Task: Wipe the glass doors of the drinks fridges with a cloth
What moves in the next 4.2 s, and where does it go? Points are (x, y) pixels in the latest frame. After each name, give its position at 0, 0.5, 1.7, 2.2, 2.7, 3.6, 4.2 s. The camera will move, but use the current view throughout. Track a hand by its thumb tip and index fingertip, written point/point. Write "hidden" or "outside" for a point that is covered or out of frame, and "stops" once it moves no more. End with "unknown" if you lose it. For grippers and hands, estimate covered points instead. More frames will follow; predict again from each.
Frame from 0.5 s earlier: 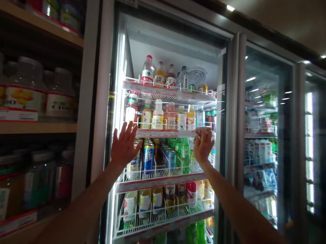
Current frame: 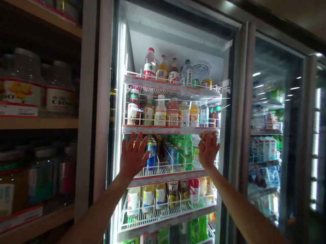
small crumpled beige cloth: (207, 139) (208, 146) (192, 169) (188, 175) (196, 179) (166, 179) (187, 168)
left hand: (148, 152)/(148, 138) (148, 151)/(148, 138) (148, 152)/(148, 138) (148, 154)/(149, 140) (152, 179)/(156, 167) stops
right hand: (199, 145)/(203, 134) (203, 151)/(207, 140) (194, 177)/(191, 166) (191, 181)/(190, 170) (195, 189)/(193, 176) (171, 186)/(166, 175) (189, 177)/(185, 165)

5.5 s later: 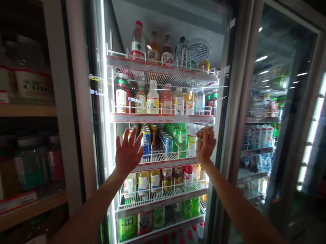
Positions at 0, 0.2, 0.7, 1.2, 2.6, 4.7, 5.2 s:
small crumpled beige cloth: (204, 134) (186, 138) (187, 131) (190, 124) (190, 106) hidden (204, 77)
left hand: (144, 146)/(143, 133) (144, 146)/(143, 134) (144, 146)/(143, 133) (144, 146)/(143, 133) (137, 121)/(133, 105) (137, 121)/(132, 105) (130, 91)/(124, 75)
right hand: (200, 141)/(201, 130) (189, 145)/(185, 136) (189, 139)/(186, 130) (192, 130)/(189, 121) (185, 114)/(187, 101) unknown

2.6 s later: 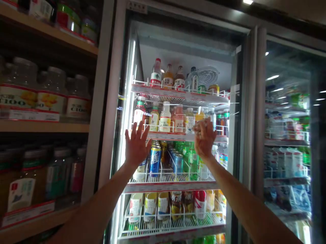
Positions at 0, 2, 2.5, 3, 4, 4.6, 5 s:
small crumpled beige cloth: (202, 127) hidden (216, 101) (205, 108) (184, 124) (183, 139) (187, 148)
left hand: (152, 139)/(150, 125) (152, 139)/(149, 125) (148, 113)/(145, 99) (149, 114)/(145, 102) (137, 148)/(139, 135) (142, 155)/(142, 142) (144, 156)/(142, 142)

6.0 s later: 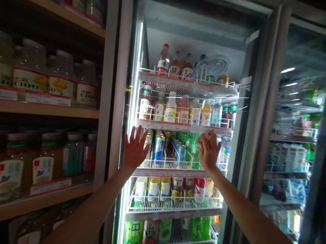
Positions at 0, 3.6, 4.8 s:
small crumpled beige cloth: (207, 137) (209, 125) (190, 143)
left hand: (148, 143)/(147, 129) (165, 132)/(163, 119) (161, 144)/(162, 130)
right hand: (198, 147)/(195, 137) (204, 135)/(202, 126) (189, 148)/(186, 140)

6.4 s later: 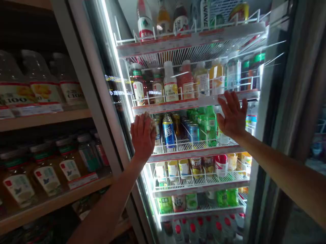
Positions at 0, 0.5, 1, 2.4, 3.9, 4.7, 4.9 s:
small crumpled beige cloth: (146, 124) (165, 134) (181, 129) outside outside outside outside
left hand: (156, 134)/(153, 121) (170, 147)/(175, 137) (183, 139)/(190, 128) outside (305, 97)/(322, 74) (316, 99)/outside (320, 100)/outside
right hand: (217, 114)/(218, 98) (218, 114)/(218, 98) (219, 115)/(220, 99) outside outside outside outside

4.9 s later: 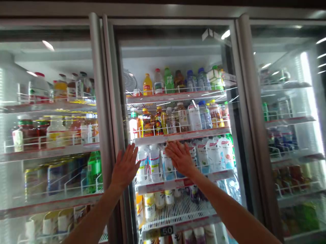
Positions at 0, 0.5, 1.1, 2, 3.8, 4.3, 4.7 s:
small crumpled beige cloth: (172, 148) (168, 153) (202, 141) (168, 155) hidden (230, 150) (240, 154)
left hand: (139, 160)/(140, 147) (140, 160)/(139, 147) (141, 160)/(139, 148) (140, 160)/(139, 148) (150, 184)/(145, 167) stops
right hand: (177, 154)/(171, 145) (172, 161)/(166, 153) (196, 147)/(196, 136) (172, 167)/(166, 158) unknown

